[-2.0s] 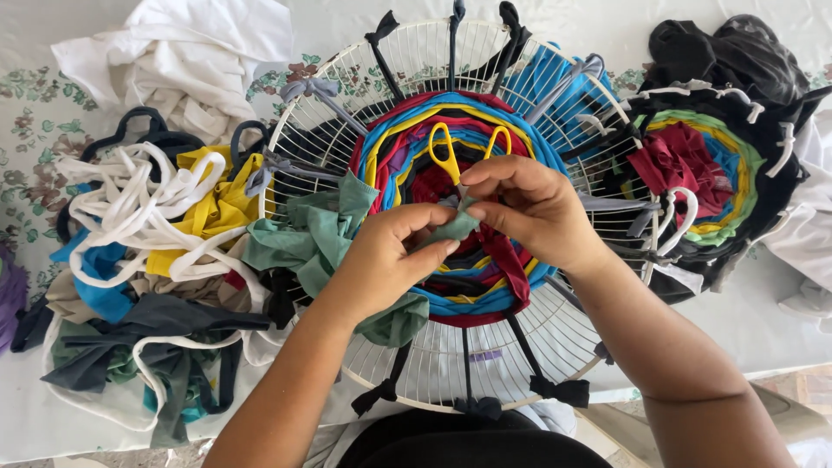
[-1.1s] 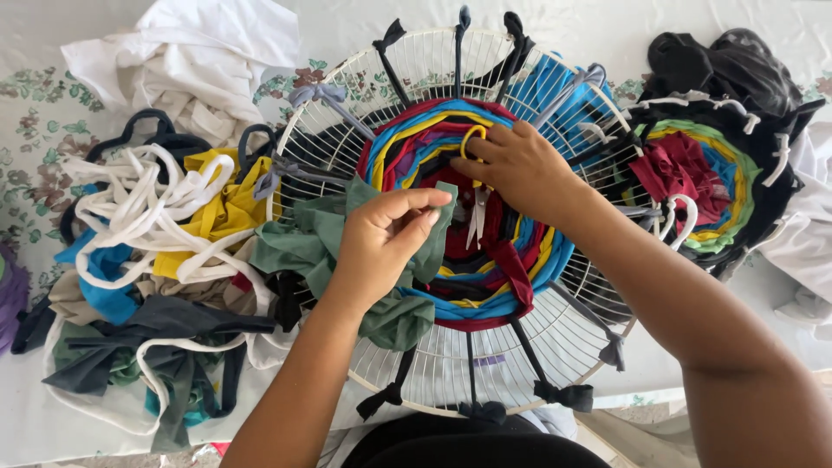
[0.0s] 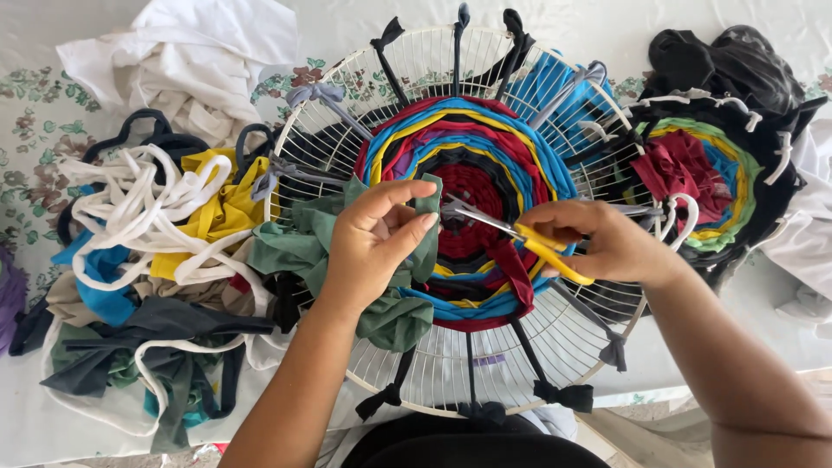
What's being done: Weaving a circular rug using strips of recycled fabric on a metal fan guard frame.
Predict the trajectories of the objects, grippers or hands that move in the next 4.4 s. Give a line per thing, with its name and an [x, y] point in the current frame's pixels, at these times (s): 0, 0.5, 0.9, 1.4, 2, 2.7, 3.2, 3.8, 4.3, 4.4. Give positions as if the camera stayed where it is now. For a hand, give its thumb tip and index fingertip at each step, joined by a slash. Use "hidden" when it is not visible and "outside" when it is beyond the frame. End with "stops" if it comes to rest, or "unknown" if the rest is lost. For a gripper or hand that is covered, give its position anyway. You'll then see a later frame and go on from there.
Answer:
yellow-handled scissors: [520, 235] [504, 246] [505, 245] [516, 248] [524, 257] [526, 263] [516, 273] [500, 199] [510, 201] [510, 201]
sage green fabric strip: [321, 252] [322, 252] [320, 252] [322, 250] [321, 251] [321, 248] [320, 245] [361, 282] [331, 251] [331, 251]
left hand: [429, 221]/[429, 189] [445, 233]/[445, 198] [446, 235]/[448, 200] [454, 245]/[453, 209] [458, 264]/[465, 225] [468, 277]/[480, 244] [467, 294]/[481, 263] [387, 206]/[364, 127] [495, 269]/[499, 210] [490, 267]/[488, 188]
right hand: [538, 272]/[520, 223] [523, 286]/[505, 240] [530, 273]/[508, 241] [541, 275]/[519, 246] [557, 286]/[528, 253] [562, 301]/[522, 262] [551, 303]/[519, 273] [521, 228]/[515, 176] [498, 265]/[495, 242] [498, 255]/[499, 244]

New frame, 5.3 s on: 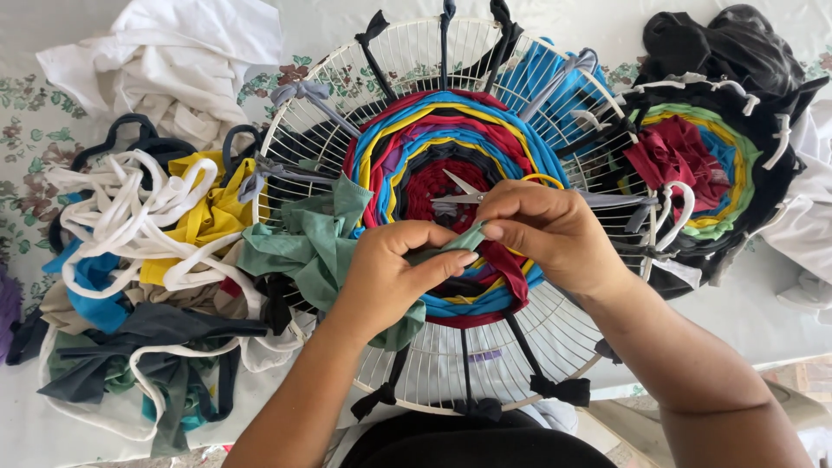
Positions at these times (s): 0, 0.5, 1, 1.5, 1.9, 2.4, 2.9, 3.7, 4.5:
left hand: [468, 262]/[461, 253] [457, 239]/[460, 224] [460, 240]/[460, 226] [467, 242]/[464, 228] [454, 237]/[459, 222] [463, 227]/[456, 218] [473, 236]/[466, 223] [464, 239]/[463, 229] [439, 222]/[441, 213]
right hand: [488, 231]/[485, 229] [488, 233]/[482, 224] [487, 231]/[487, 223] [491, 223]/[492, 224] [484, 231]/[481, 222] [483, 230]/[486, 223] [487, 224]/[485, 221] [487, 227]/[484, 218] [525, 228]/[524, 209]

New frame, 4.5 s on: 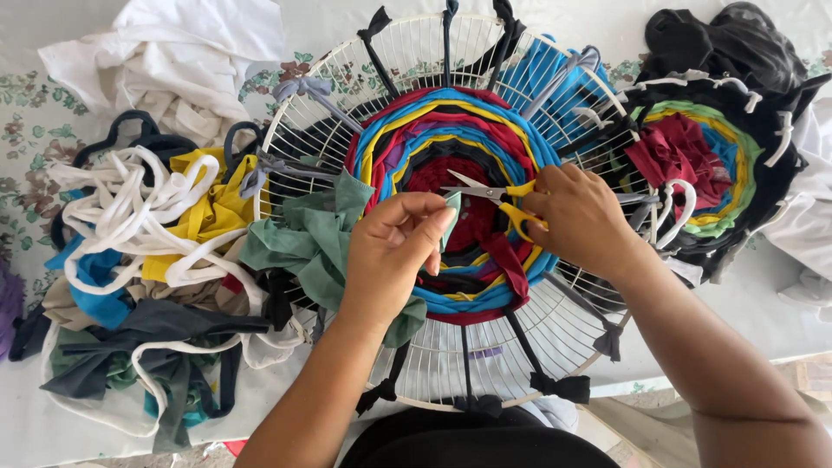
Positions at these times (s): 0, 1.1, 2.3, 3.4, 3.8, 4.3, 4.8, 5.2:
yellow-handled scissors: [501, 195] [478, 229] [516, 187] [508, 187] [508, 187] [508, 187] [508, 187] [539, 221]
left hand: [444, 219]/[446, 209] [439, 214]/[439, 211] [452, 227]/[448, 219] [523, 267]/[510, 263] [512, 263]/[501, 257] [508, 257]/[501, 257] [497, 250]/[498, 249] [489, 250]/[491, 249]
right hand: [529, 226]/[528, 207] [480, 278]/[486, 216] [544, 217]/[537, 150] [523, 245]/[522, 245] [523, 241]/[513, 236] [538, 244]/[509, 225] [528, 212]/[517, 170] [568, 247]/[553, 208]

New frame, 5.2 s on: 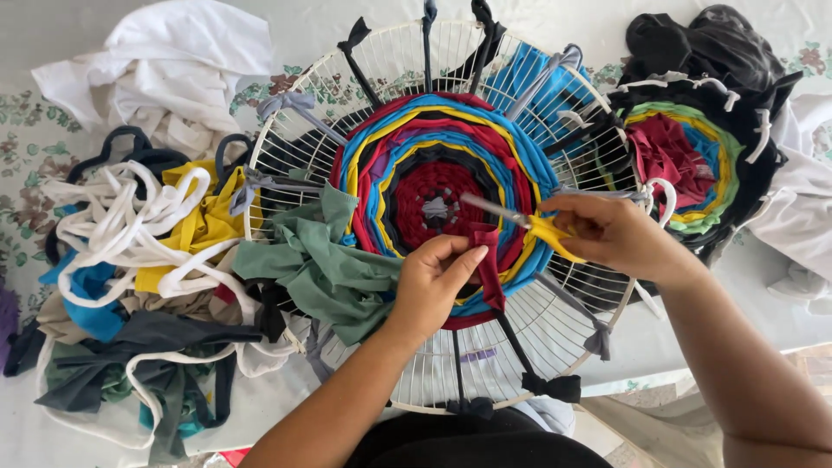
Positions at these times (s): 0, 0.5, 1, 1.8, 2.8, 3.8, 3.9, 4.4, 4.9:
yellow-handled scissors: [529, 224] [539, 197] [548, 250] [540, 267] [566, 273] [572, 270] [570, 268] [564, 264] [559, 264]
dark red fabric strip: [490, 269] [508, 276] [497, 278] [492, 277] [493, 287] [497, 294] [496, 294] [492, 298] [485, 293]
left hand: [481, 254]/[483, 253] [508, 275]/[506, 268] [492, 264]/[496, 260] [484, 260]/[489, 250] [494, 271]/[498, 262] [503, 286]/[515, 256] [503, 288]/[520, 258] [496, 297]/[522, 263] [490, 279]/[506, 227]
right hand: [559, 249]/[543, 211] [512, 246]/[509, 208] [562, 302]/[546, 238] [550, 313]/[538, 261] [591, 310]/[572, 273] [600, 304]/[566, 274] [598, 300]/[564, 271] [596, 301]/[559, 269] [587, 302]/[554, 265]

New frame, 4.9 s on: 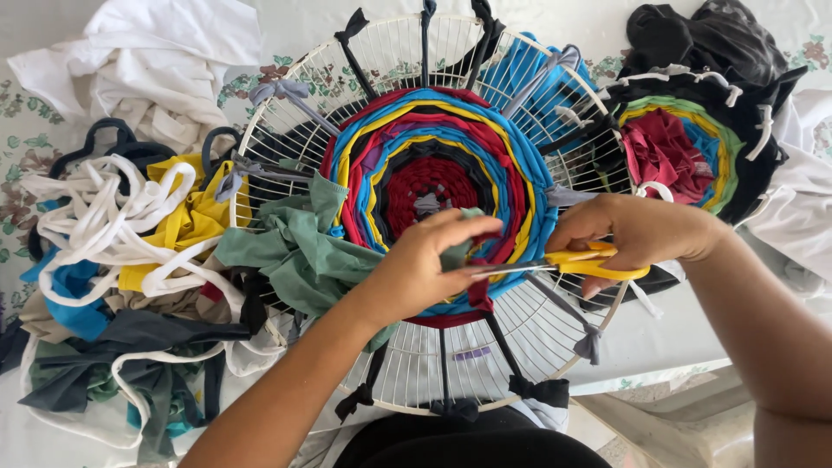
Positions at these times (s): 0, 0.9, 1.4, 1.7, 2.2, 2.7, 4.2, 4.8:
yellow-handled scissors: [554, 263] [502, 221] [544, 231] [558, 239] [506, 220] stops
sage green fabric strip: [306, 254] [279, 263] [310, 261] [319, 262] [319, 253] [313, 253] [317, 262] [318, 261]
dark red fabric strip: [478, 291] [503, 296] [529, 287] [529, 295] [492, 305] [493, 300] [511, 286] [506, 284]
small dark red fabric scrap: [486, 242] [360, 172] [210, 155] stops
left hand: [484, 277]/[500, 225] [368, 209]/[329, 156] [466, 281]/[486, 269] [527, 311]/[509, 302] [508, 284]/[500, 280] [500, 292]/[493, 284] [515, 287]/[506, 276] [507, 273]/[503, 267]
right hand: [582, 300]/[549, 263] [487, 268]/[478, 232] [546, 269]/[519, 232] [555, 276]/[541, 236] [548, 235]/[518, 173] [526, 308]/[518, 300] [518, 276]/[520, 267] [525, 272]/[518, 260]

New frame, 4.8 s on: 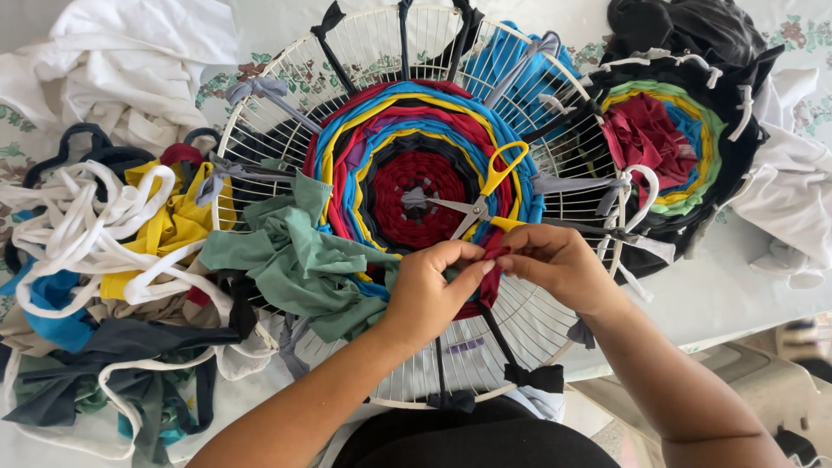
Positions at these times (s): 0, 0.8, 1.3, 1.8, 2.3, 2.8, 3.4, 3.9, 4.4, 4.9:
yellow-handled scissors: [481, 209] [481, 209] [481, 209] [481, 209] [510, 219] [523, 217] [505, 227] [493, 272] stops
dark red fabric strip: [490, 276] [486, 281] [483, 282] [487, 282] [480, 278] [481, 279] [478, 277] [472, 284] [466, 283] [463, 282]
left hand: [490, 265]/[486, 259] [482, 267]/[479, 256] [481, 268]/[478, 253] [485, 273]/[484, 264] [471, 263]/[472, 253] [475, 268]/[475, 259] [465, 267]/[468, 262] [446, 270]/[453, 262] stops
right hand: [508, 263]/[502, 252] [501, 270]/[501, 259] [508, 268]/[492, 248] [507, 237]/[492, 204] [550, 252]/[540, 232] [495, 271]/[489, 219] [494, 274]/[489, 227] [508, 325]/[497, 257] [497, 319]/[499, 265] [498, 313]/[501, 266]

